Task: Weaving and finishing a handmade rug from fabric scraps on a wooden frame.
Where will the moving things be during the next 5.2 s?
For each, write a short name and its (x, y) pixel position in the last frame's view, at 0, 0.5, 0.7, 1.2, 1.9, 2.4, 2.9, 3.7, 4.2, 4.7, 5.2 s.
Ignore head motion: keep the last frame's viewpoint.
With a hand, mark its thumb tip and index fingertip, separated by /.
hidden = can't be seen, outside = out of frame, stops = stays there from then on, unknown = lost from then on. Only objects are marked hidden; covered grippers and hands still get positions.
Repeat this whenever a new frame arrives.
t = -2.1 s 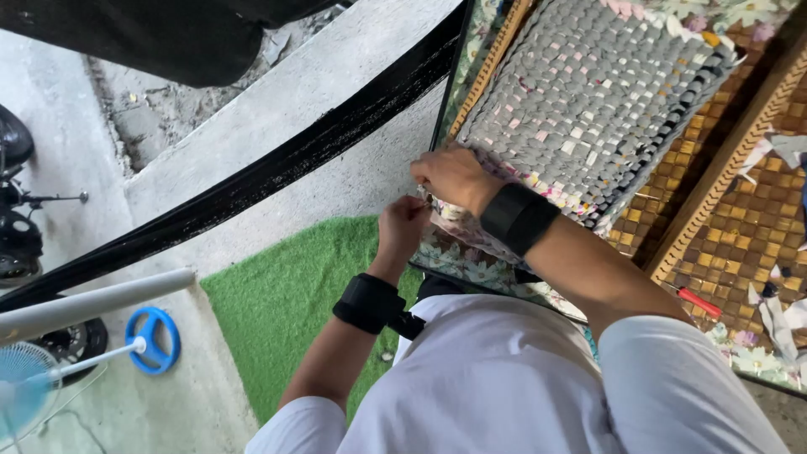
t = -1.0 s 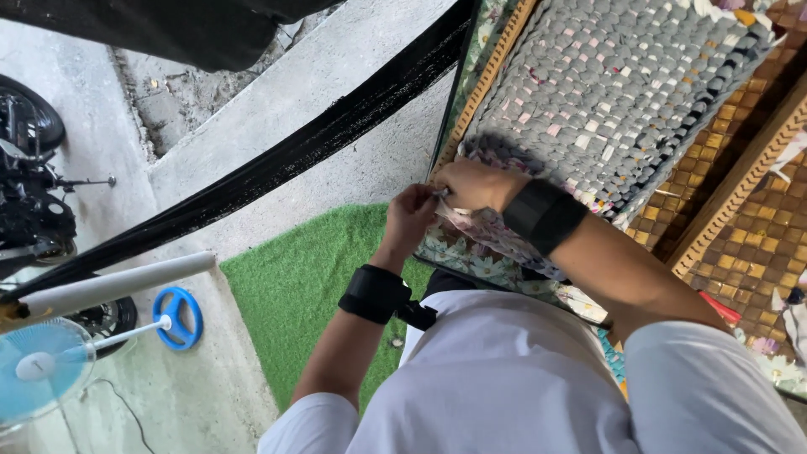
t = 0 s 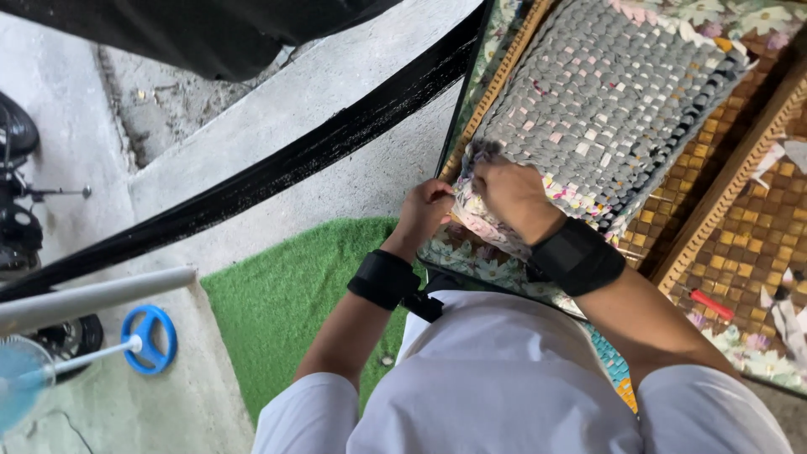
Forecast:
woven gray rag rug: (595, 120) (590, 127) (590, 137) (578, 132) (576, 135) (578, 131) (586, 128) (589, 133) (591, 137) stops
left hand: (453, 199)/(453, 194) (457, 188)/(463, 183) (468, 185)/(474, 178) (482, 171)/(501, 158) (503, 180)/(509, 170) (502, 204)/(506, 190) (508, 199)/(508, 193) (508, 194)/(507, 186) (511, 200)/(522, 190) (503, 202)/(501, 198) (502, 201)/(506, 202)
right hand: (478, 182)/(478, 181) (485, 183)/(478, 175) (503, 186)/(501, 176) (515, 174)/(515, 164) (521, 180)/(519, 173) (509, 199)/(519, 195) (524, 185)/(521, 187) (535, 195)/(531, 190) (530, 193)/(522, 190) (517, 203)/(514, 196) (515, 207)/(519, 199)

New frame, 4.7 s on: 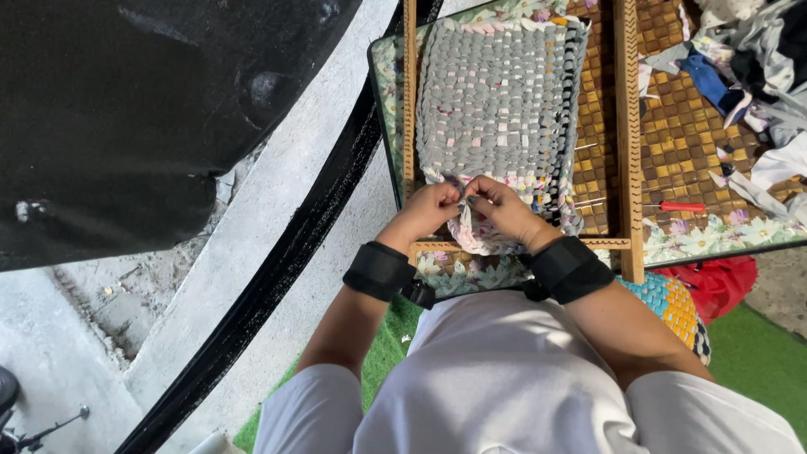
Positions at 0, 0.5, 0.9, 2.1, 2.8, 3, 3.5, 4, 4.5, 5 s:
left hand: (461, 209)/(458, 207) (459, 208)/(464, 208) (458, 217)/(463, 208) (452, 206)/(452, 194) (458, 217)/(459, 210) (448, 210)/(450, 202) (445, 217)/(447, 209) (410, 215)/(418, 221) (423, 234)/(422, 229) (415, 238)/(415, 234)
right hand: (472, 204)/(467, 200) (470, 207)/(470, 199) (470, 209)/(469, 199) (464, 212)/(467, 211) (467, 205)/(463, 209) (467, 206)/(466, 208) (459, 214)/(455, 211) (460, 199)/(454, 189) (428, 227)/(415, 221) (433, 216)/(418, 195)

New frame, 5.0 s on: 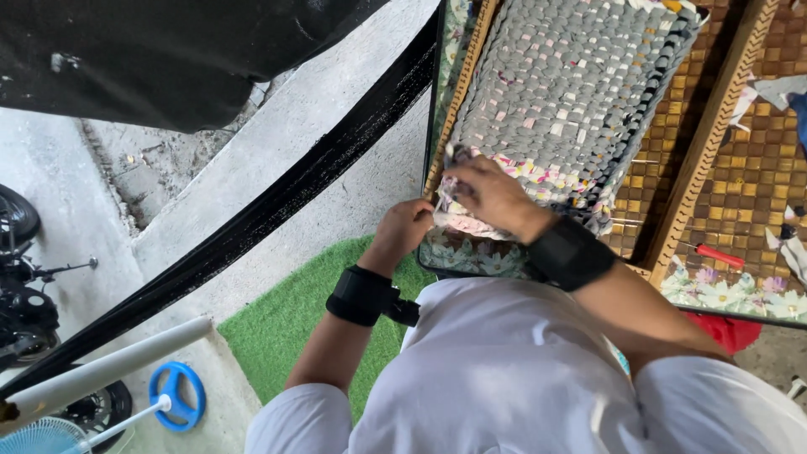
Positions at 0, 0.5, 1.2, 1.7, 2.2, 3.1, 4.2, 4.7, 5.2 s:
woven gray rag rug: (561, 111) (562, 100) (562, 133) (569, 135) (572, 143) (584, 126) (626, 124) (603, 99) (626, 88)
left hand: (431, 217)/(431, 212) (463, 194)/(457, 166) (494, 195)/(467, 174) (494, 169)/(479, 134) (510, 152)/(502, 100) (465, 126)/(473, 33) (472, 87)/(466, 53) (393, 14)/(431, 7) (479, 78)/(472, 58)
right hand: (456, 201)/(447, 174) (510, 227)/(506, 202) (560, 170)/(554, 134) (532, 162)/(551, 116) (531, 165)/(535, 132) outside outside outside (774, 61)/outside

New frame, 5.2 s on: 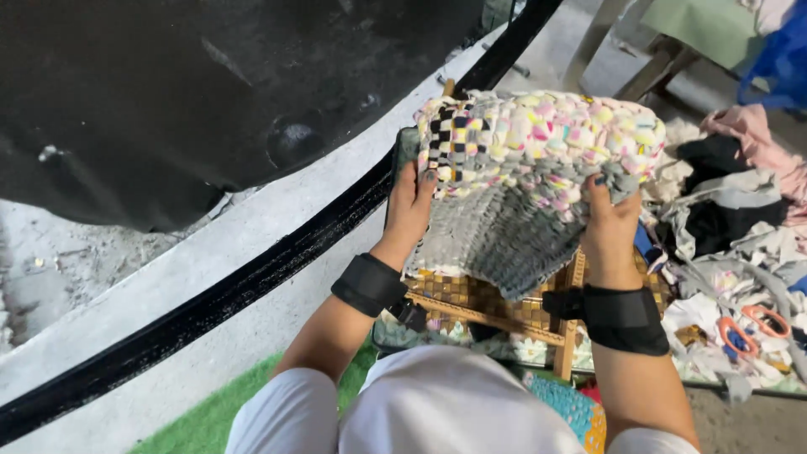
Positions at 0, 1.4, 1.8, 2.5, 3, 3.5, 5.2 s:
woven gray rag rug: (523, 189) (482, 218) (506, 190) (486, 224) (471, 241) (457, 236) (691, 300)
wooden loom frame: (498, 227) (498, 227) (498, 227) (498, 227) (498, 227) (498, 227) (440, 191)
left hand: (433, 175)/(427, 165) (352, 159)/(357, 146) (418, 197)/(410, 188) (424, 237)/(402, 219) (414, 286)/(405, 277) (380, 251)/(376, 238) (434, 276)/(406, 253)
right hand: (594, 180)/(603, 163) (614, 218)/(607, 240) (594, 225)/(581, 208) (540, 301)/(545, 288) (511, 314)/(526, 304) (549, 299)/(546, 293) (590, 139)/(587, 127)

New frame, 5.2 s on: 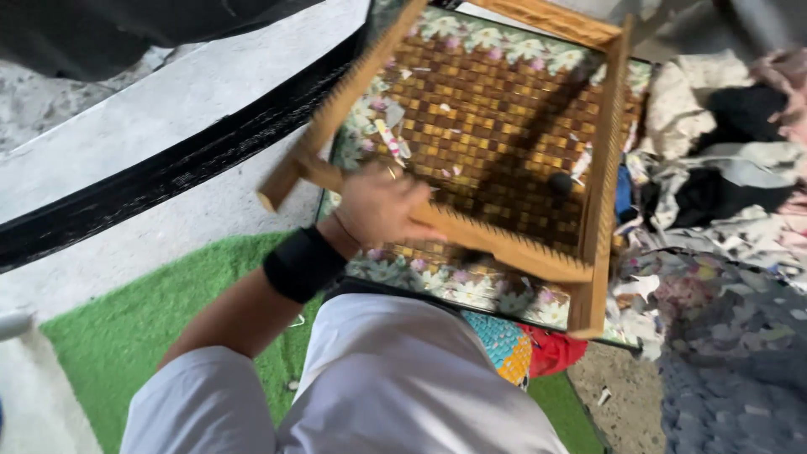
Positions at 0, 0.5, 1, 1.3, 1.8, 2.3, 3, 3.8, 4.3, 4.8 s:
woven gray rag rug: (738, 359) (706, 382) (564, 233) (497, 164) (475, 171) (445, 185) (474, 178) outside (618, 154) (481, 134)
wooden loom frame: (479, 126) (393, 54) (126, 235) (166, 282) (194, 269) (206, 244) (279, 253) stops
left hand: (441, 239)/(414, 202) (348, 125)/(287, 91) (126, 252)/(89, 277) (162, 307)/(138, 325) (201, 289)/(193, 306) (236, 260)/(230, 272) (232, 276)/(230, 272) (540, 177)/(506, 63) (391, 52)/(386, 22) (325, 243)/(339, 225)
right hand: (725, 105)/(730, 82) (699, 176)/(711, 148) unknown

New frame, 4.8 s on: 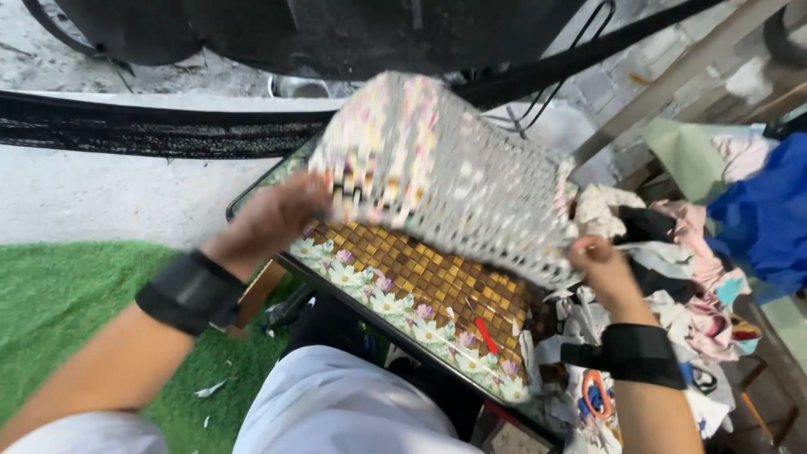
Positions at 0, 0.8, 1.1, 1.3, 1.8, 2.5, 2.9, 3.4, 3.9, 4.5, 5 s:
woven gray rag rug: (441, 177) (416, 200) (409, 197) (412, 195) (417, 219) (432, 209) (422, 203) (417, 210) (426, 217) (479, 222) (464, 242)
red-handled crochet hook: (485, 335) (485, 335) (485, 335) (485, 335) (485, 335) (485, 335) (485, 335) (467, 358) (576, 364) stops
left hand: (305, 207)/(323, 195) (388, 231)/(378, 183) (382, 235)/(375, 184) (384, 231)/(377, 181) (369, 207)/(364, 195) (541, 218)/(545, 220) (534, 225)/(538, 228) (535, 224)/(542, 227) (533, 224)/(553, 226) (579, 196)/(579, 203) (552, 165)/(534, 179)
right hand: (569, 253)/(573, 249) (490, 205)/(503, 183) (472, 191)/(504, 179) (468, 206)/(500, 177) (473, 261)/(508, 218) (497, 262)/(538, 219) (534, 269)/(531, 261) (499, 366)/(491, 350) (581, 372)/(597, 360) (512, 314)/(514, 315) (516, 336)/(519, 343)

